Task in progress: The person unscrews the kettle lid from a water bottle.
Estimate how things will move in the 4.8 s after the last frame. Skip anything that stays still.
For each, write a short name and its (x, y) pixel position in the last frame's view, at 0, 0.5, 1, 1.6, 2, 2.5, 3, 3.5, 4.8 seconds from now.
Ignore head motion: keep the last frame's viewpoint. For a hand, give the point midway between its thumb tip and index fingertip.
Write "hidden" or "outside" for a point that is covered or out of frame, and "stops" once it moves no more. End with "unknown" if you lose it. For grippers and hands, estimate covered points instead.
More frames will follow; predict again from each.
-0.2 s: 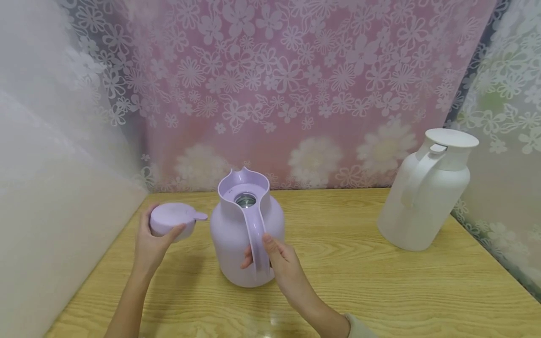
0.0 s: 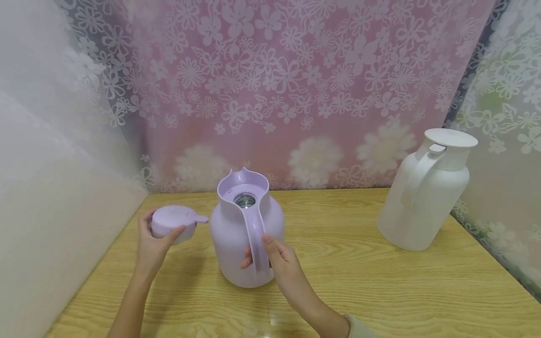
purple kettle lid: (174, 223) (176, 227) (181, 230) (183, 231) (188, 233) (196, 242) (202, 250) (207, 253) (202, 263)
left hand: (177, 217) (183, 220) (191, 221) (195, 224) (201, 226) (210, 238) (215, 246) (217, 250) (220, 239)

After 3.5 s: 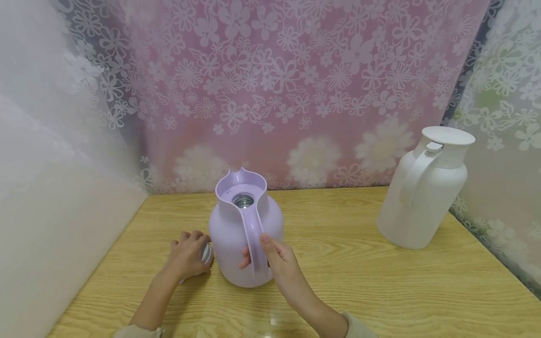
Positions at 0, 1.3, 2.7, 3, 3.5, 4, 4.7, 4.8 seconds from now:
purple kettle lid: (206, 253) (202, 263) hidden (194, 255) stops
left hand: (216, 250) (220, 239) (237, 207) (280, 217) (349, 229) (380, 223) (391, 208) (392, 207)
right hand: (259, 244) (260, 243) (324, 226) (372, 218) (450, 201) (461, 206) (448, 205) (449, 204)

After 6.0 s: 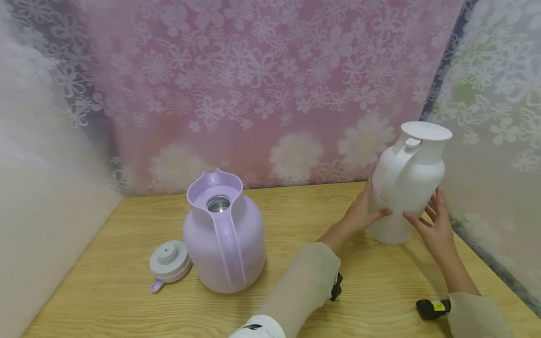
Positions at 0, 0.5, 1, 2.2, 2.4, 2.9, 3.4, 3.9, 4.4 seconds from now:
white thermos kettle: (405, 191) (404, 190) (403, 190) (385, 189) (378, 190) (363, 193) (355, 200) (346, 206) (337, 212)
white kettle lid: (426, 131) (425, 131) (424, 131) (406, 123) (398, 125) (380, 128) (370, 135) (358, 142) (344, 150)
left hand: (387, 192) (385, 191) (385, 193) (368, 196) (361, 199) (348, 204) (340, 212) (333, 220) (325, 225)
right hand: (427, 200) (426, 201) (425, 202) (411, 201) (404, 203) (390, 205) (383, 211) (375, 216) (367, 221)

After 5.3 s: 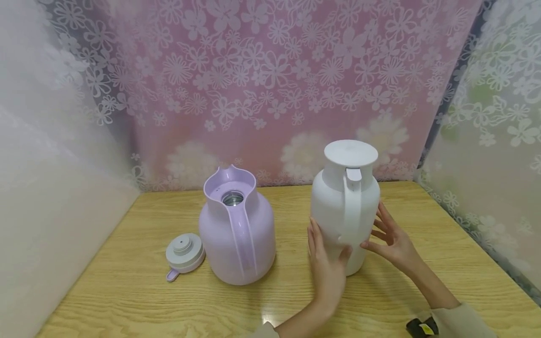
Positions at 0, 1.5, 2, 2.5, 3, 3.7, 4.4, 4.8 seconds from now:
white kettle lid: (351, 153) (361, 157) stops
left hand: (336, 230) (339, 236) (330, 226) (330, 190) (365, 166) (380, 173) stops
right hand: (376, 222) (380, 223) (393, 209) (397, 211) (363, 222) stops

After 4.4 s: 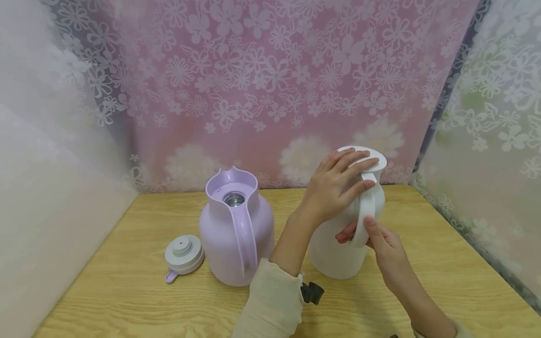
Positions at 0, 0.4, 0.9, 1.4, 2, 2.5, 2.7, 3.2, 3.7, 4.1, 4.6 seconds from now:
white thermos kettle: (347, 222) (345, 221) (345, 221) (344, 221) (346, 222) (346, 222) (347, 222) (346, 224) (351, 233) (352, 236) (348, 220)
left hand: (379, 173) (380, 173) (378, 173) (377, 173) (380, 175) (382, 174) (383, 174) (389, 173) (400, 168) (399, 164) (373, 158)

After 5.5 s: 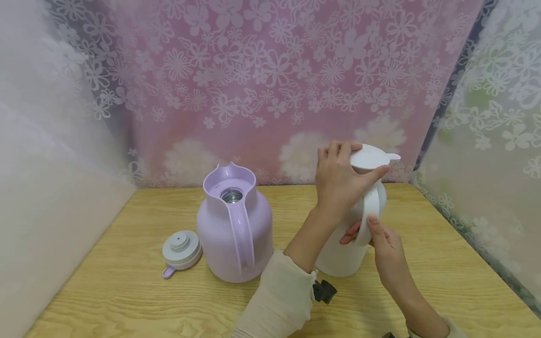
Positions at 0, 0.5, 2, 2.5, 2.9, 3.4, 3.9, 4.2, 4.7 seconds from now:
left hand: (379, 158) (371, 152) (376, 161) (381, 161) (387, 161) (379, 160) (368, 159) (373, 162) (382, 163)

